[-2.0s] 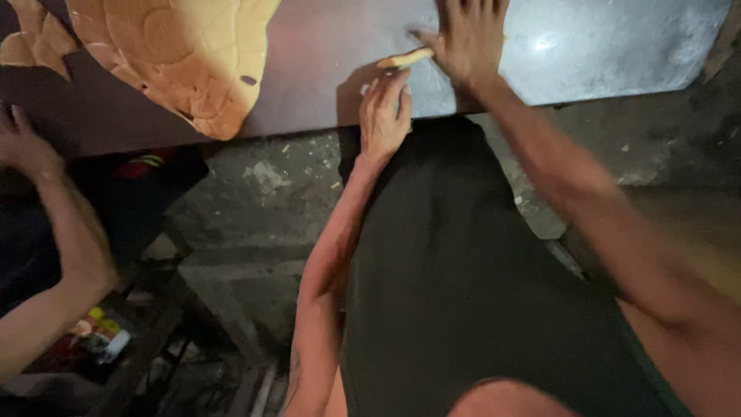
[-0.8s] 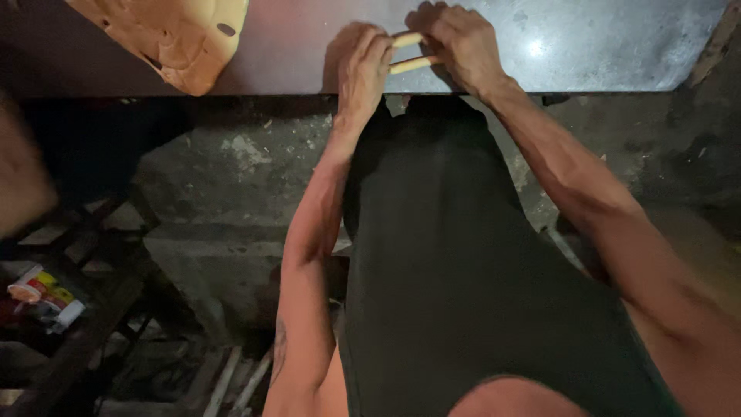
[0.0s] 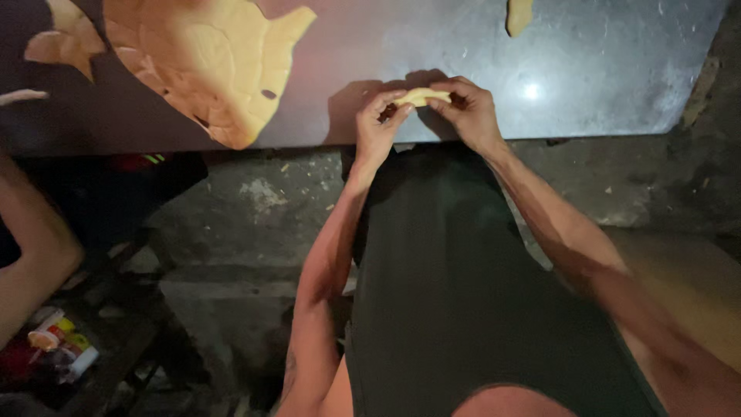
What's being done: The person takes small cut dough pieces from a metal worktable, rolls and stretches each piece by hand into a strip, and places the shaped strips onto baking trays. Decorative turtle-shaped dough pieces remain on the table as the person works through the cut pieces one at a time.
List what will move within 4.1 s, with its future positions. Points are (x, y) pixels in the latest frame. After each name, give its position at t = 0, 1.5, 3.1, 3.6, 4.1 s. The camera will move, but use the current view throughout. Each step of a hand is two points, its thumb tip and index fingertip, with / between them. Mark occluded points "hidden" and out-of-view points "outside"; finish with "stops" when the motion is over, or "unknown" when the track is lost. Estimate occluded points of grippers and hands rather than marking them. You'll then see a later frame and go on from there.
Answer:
paired dough strips: (421, 96) outside hidden hidden hidden
left hand: (414, 102)/(407, 88) (335, 86)/(339, 75) unknown
right hand: (433, 104)/(431, 88) outside (420, 54)/(440, 28) (424, 48)/(443, 20) (437, 39)/(461, 14)

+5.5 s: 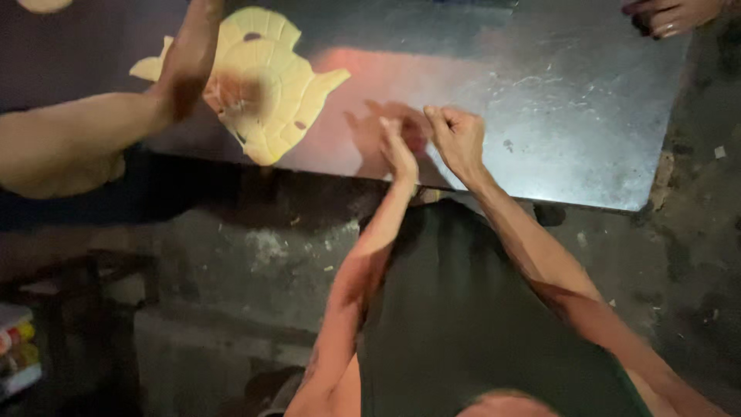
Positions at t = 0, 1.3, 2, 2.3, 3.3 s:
small dough piece rolled into a strip: hidden hidden hidden (294, 111) (381, 122)
left hand: (381, 108)/(401, 112) (388, 158)/(388, 145) (342, 133)/(342, 122) (301, 99)/(302, 89) (376, 96)/(380, 102)
right hand: (434, 109)/(441, 126) (411, 129)/(412, 99) (397, 89)/(423, 59) (355, 79)/(364, 53) (389, 119)/(396, 108)

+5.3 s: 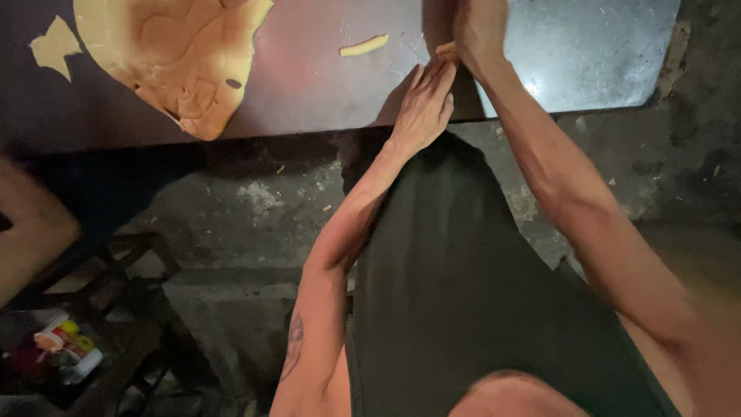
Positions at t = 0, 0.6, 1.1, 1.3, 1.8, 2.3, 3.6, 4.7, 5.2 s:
small dough piece rolled into a strip: (364, 46) (364, 46) (364, 46) (364, 46) (364, 46) (383, 64) (343, 36) hidden hidden
small dough piece rolled into a strip: (447, 50) (443, 56) (440, 61) (438, 63) (396, 89) (393, 88) (347, 42) hidden hidden
left hand: (451, 93)/(456, 52) (397, 90)/(392, 62) (403, 83)/(398, 54) (426, 74)/(418, 37) (382, 99)/(380, 85) (372, 72)/(368, 61) (333, 43)/(324, 28) (313, 52)/(313, 41) (318, 54)/(316, 43)
right hand: (463, 1)/(454, 9) (409, 17)/outside (413, 38)/outside (447, 69)/(461, 31) (414, 83)/(410, 73) (406, 62)/(397, 53) (368, 44)/(363, 12) unknown

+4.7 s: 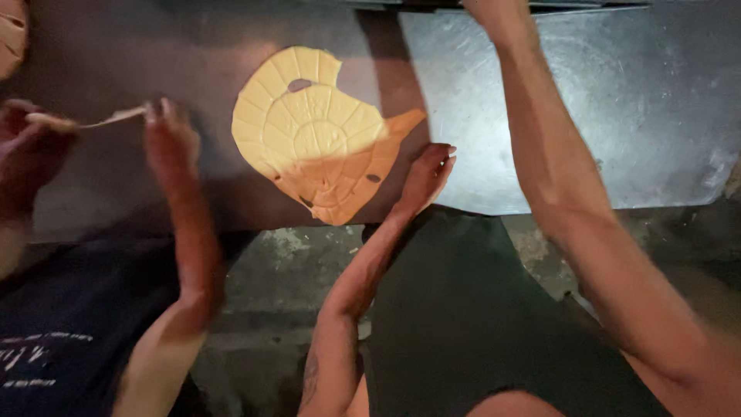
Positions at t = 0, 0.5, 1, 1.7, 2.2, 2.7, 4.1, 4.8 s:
torn dough piece rolled into a strip: hidden hidden hidden (396, 135) (504, 118) (478, 164) (538, 184) (606, 168)
left hand: (455, 156)/(455, 146) (457, 157)/(456, 147) (431, 168)/(428, 158) (403, 162)/(390, 133) (443, 160)/(429, 135) (478, 156)/(475, 143) (536, 162)/(531, 164) (469, 179)/(473, 152)

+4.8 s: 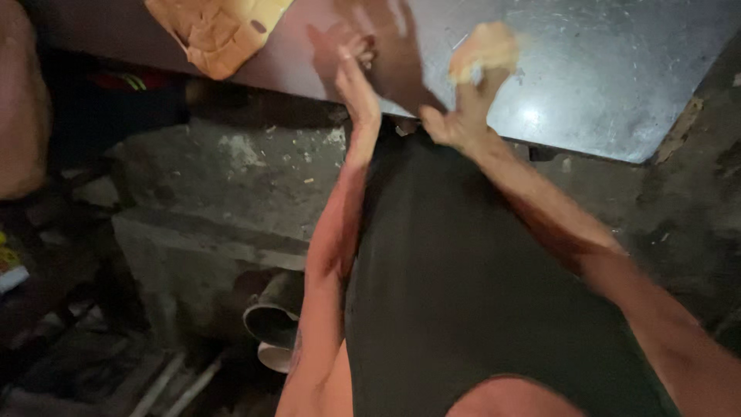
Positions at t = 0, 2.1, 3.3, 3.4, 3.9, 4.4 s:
torn dough piece rolled into a strip: (492, 49) hidden (431, 25) stops
left hand: (346, 35)/(365, 12) (369, 73)/(365, 53) outside/(391, 9) outside/(394, 14) outside/(409, 20) (428, 5)/(445, 8)
right hand: (423, 93)/(444, 41) outside (391, 35)/(391, 10) (400, 29)/(403, 11) (420, 31)/(410, 33) (513, 21)/(509, 34)

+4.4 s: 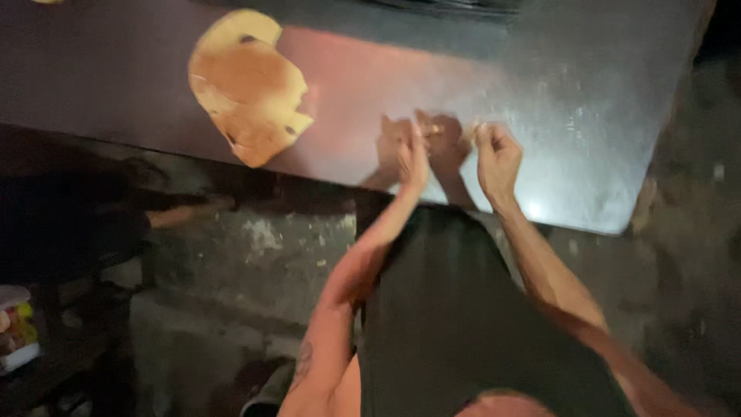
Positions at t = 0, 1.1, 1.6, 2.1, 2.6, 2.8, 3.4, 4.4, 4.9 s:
torn dough piece rolled into a strip: (422, 133) (422, 133) (422, 133) (422, 133) (422, 133) (422, 133) (438, 160) (440, 178) (438, 172)
small dough piece rolled into a strip: hidden (483, 148) (478, 129) (480, 145) (482, 162) (431, 173) (441, 172) (441, 186) (439, 179)
left hand: (418, 120)/(433, 122) (487, 182)/(492, 157) (455, 169)/(455, 155) (458, 166)/(459, 144) (470, 157)/(470, 157) (418, 168)/(414, 157) (421, 169)/(421, 151) (425, 181)/(428, 168) (427, 181)/(421, 162)
right hand: (482, 129)/(483, 138) (496, 94)/(494, 65) (471, 93)/(499, 55) (459, 118)/(495, 81) (489, 166)/(491, 157) (448, 162)/(449, 149) (462, 164)/(460, 148) (458, 183)/(458, 170) (450, 184)/(452, 169)

